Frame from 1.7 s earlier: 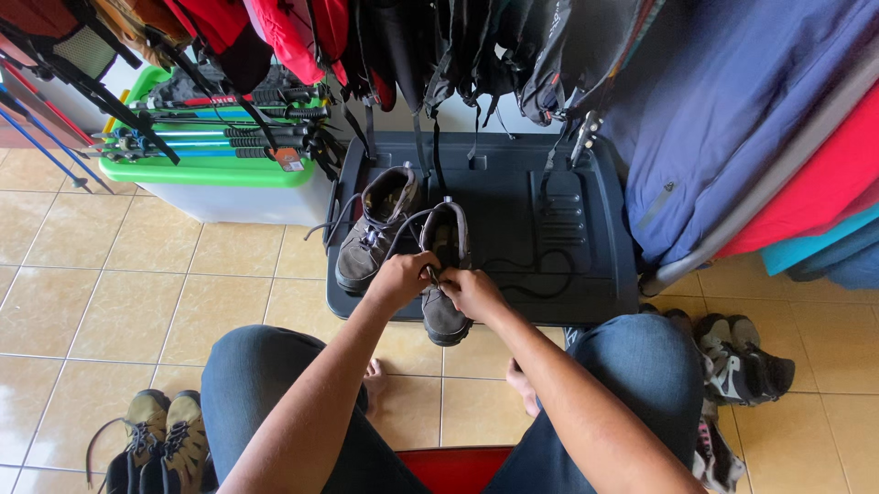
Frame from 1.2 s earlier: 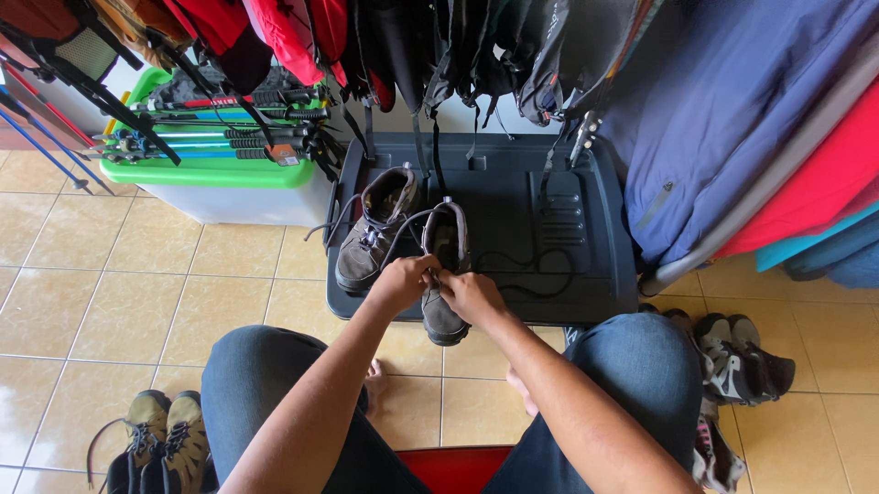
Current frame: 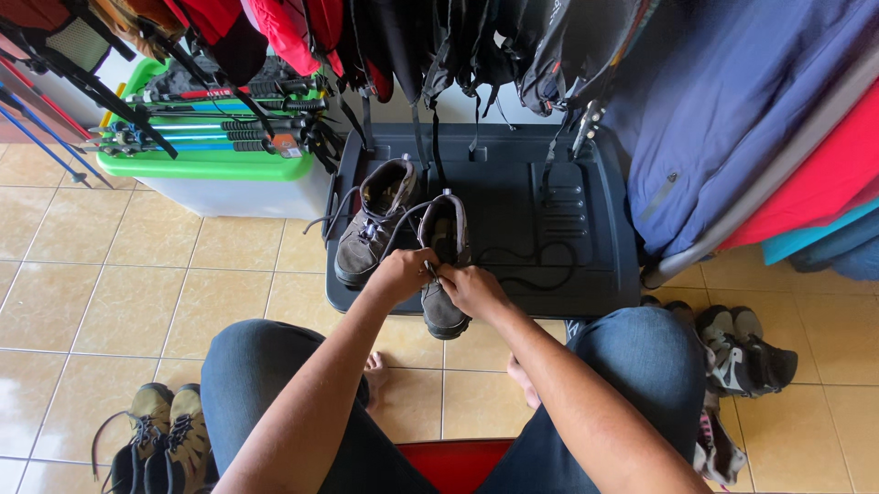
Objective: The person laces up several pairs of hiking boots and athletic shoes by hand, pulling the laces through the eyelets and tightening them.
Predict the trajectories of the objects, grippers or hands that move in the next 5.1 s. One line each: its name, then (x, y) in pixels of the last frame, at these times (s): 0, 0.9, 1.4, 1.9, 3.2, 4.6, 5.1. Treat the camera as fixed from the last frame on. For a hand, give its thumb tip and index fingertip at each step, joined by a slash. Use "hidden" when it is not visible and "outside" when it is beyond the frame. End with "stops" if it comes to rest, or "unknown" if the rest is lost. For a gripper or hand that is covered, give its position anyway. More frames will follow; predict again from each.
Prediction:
left hand: (431, 277)/(439, 263) (429, 275)/(439, 264) (419, 267)/(437, 260) (419, 264)/(439, 263) (449, 295)/(445, 289) (465, 309)/(459, 278) (466, 296)/(465, 280)
right hand: (441, 279)/(437, 279) (441, 280)/(439, 281) (444, 279)/(443, 282) (453, 281)/(446, 283) (478, 266)/(476, 267) (453, 289)/(455, 291) (486, 273)/(491, 274)

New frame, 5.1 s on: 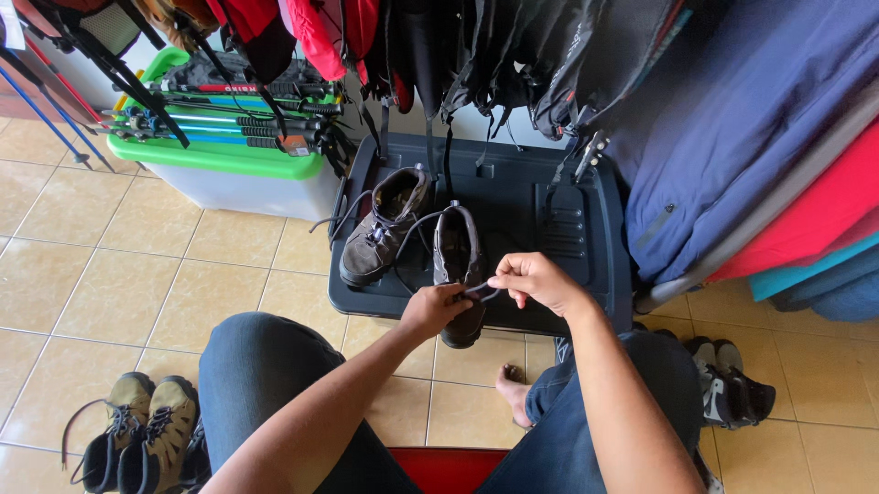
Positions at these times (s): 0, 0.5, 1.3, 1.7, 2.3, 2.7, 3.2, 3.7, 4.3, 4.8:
dark shoelace: (479, 288) (495, 291) (469, 306) (501, 296) (492, 319) (484, 319) (511, 298) (484, 310) (491, 308) (466, 251)
right hand: (493, 284)/(497, 285) (523, 290)/(525, 302) (465, 304)/(473, 314) (509, 289)/(514, 295) (493, 297)/(495, 299) (471, 306)/(481, 303) (527, 284)/(528, 289) (481, 299)/(479, 299) (477, 268)/(486, 276) (458, 272)/(444, 256)

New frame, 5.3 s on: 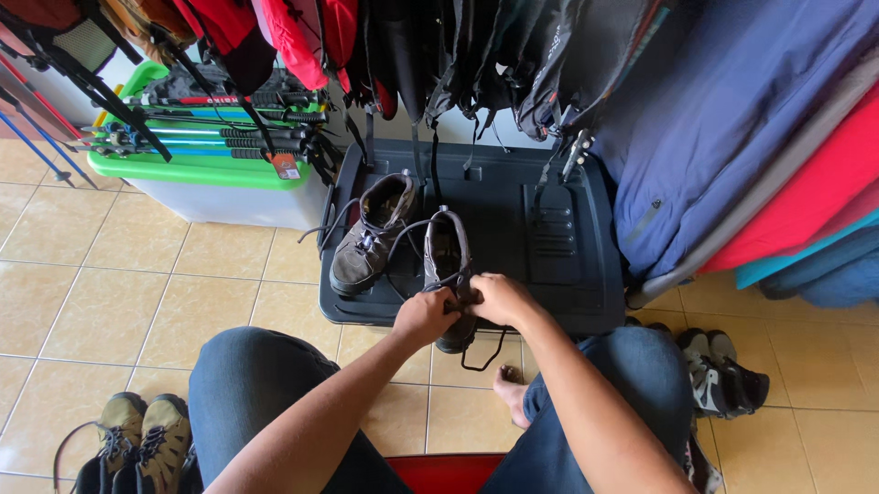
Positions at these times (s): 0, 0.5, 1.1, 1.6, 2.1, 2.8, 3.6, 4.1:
dark shoelace: (472, 302) (500, 293) (472, 307) (480, 314) (502, 305) (486, 307) (472, 301) (490, 286)
right hand: (468, 307)/(474, 300) (524, 281)/(516, 288) (470, 310)/(471, 309) (490, 294)/(489, 280) (516, 302)/(513, 305) (495, 303)/(494, 310) (476, 307)/(469, 300) (496, 275)/(496, 266)

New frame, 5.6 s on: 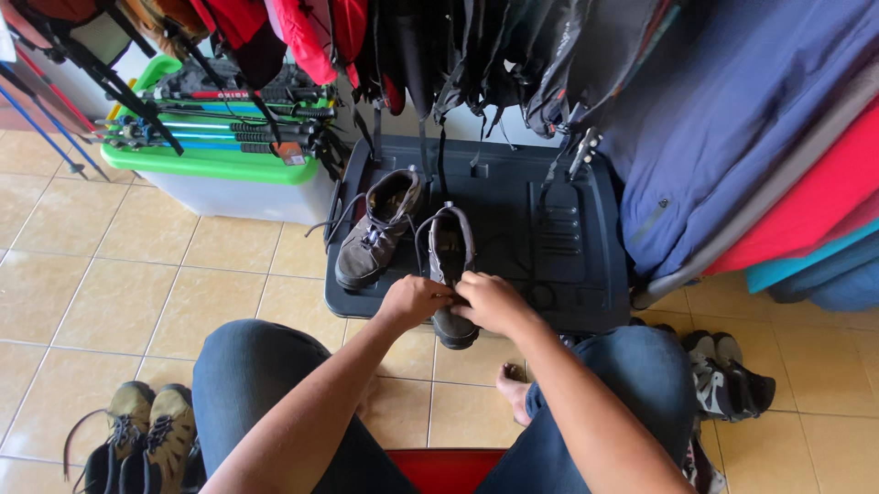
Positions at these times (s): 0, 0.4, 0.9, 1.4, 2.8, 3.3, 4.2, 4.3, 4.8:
dark shoelace: (460, 290) (469, 298) (463, 290) (481, 286) (461, 302) (457, 294) (474, 277) (483, 266) (471, 234)
left hand: (453, 297)/(454, 291) (451, 301)/(452, 295) (454, 299)/(455, 292) (452, 300)/(456, 293) (450, 301)/(451, 296) (454, 301)/(456, 296) (463, 290)/(462, 283) (457, 281)/(456, 276) (401, 226)/(410, 219)
right hand: (455, 310)/(462, 300) (478, 296)/(485, 311) (456, 306)/(463, 299) (493, 283)/(499, 294) (459, 311)/(472, 325) (450, 313)/(460, 304) (486, 281)/(485, 283) (508, 276)/(507, 277) (516, 243)/(511, 257)

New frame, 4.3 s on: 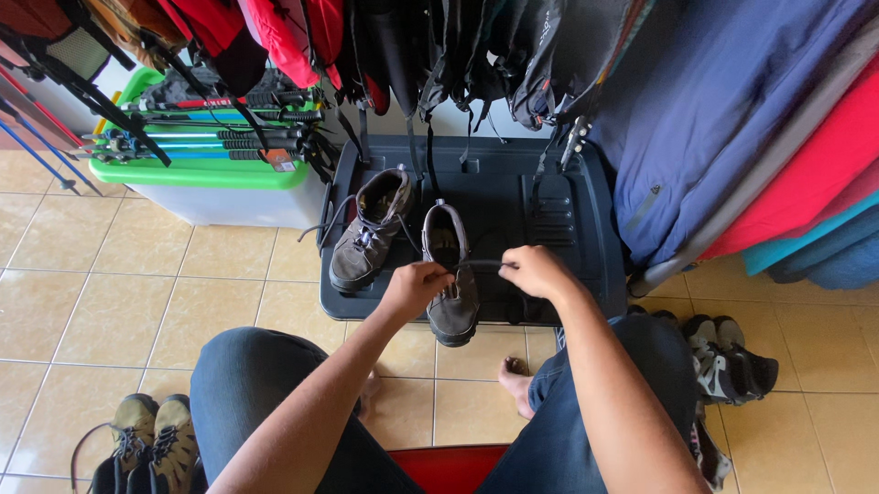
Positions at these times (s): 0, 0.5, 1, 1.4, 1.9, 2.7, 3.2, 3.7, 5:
dark shoelace: (475, 263) (461, 232) (460, 281) (452, 286) (455, 290) (440, 271) (435, 272) (439, 268) (439, 290)
left hand: (450, 280)/(449, 275) (389, 228)/(399, 220) (462, 291)/(457, 283) (452, 285)/(456, 269) (415, 288)/(418, 267) (397, 267)/(393, 260) (377, 269)/(376, 269) (411, 281)/(405, 259) (440, 275)/(444, 272)
right hand: (501, 273)/(501, 273) (506, 239)/(502, 253) (462, 269)/(462, 286) (455, 288)/(459, 299) (471, 290)/(480, 303) (477, 272)/(480, 286) (474, 271)/(477, 287) (479, 273)/(482, 288) (470, 282)/(474, 296)

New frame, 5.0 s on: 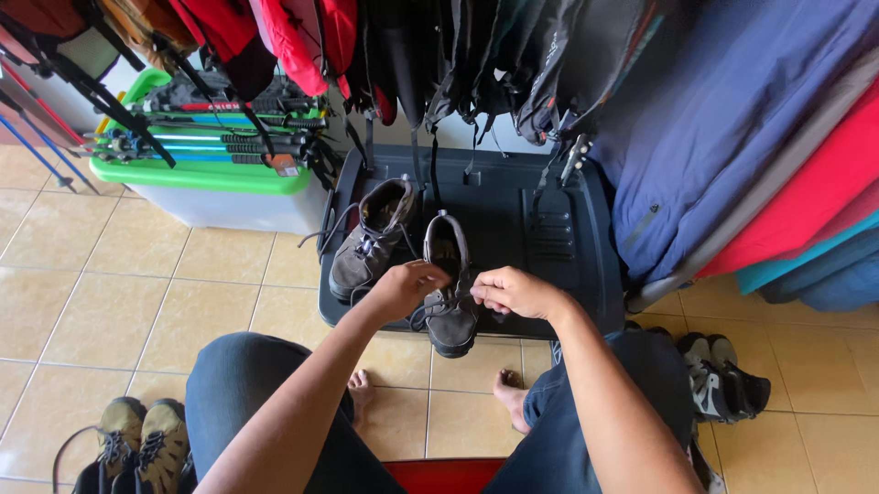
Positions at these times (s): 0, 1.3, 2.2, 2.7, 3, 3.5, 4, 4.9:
dark shoelace: (442, 298) (442, 289) (435, 280) (441, 292) (459, 294) (456, 293) (474, 271) (435, 274)
left hand: (445, 283)/(448, 280) (442, 287)/(436, 286) (401, 283)/(402, 272) (431, 285)/(435, 285) (452, 298)/(452, 294) (462, 294)/(459, 288) (446, 265)/(437, 288) (424, 239)/(420, 235)
right hand: (474, 291)/(477, 305) (468, 286)/(474, 300) (474, 283)/(478, 294) (477, 282)/(482, 293) (468, 279)/(464, 295) (460, 283)/(462, 299) (514, 268)/(513, 283) (426, 286)/(440, 300)

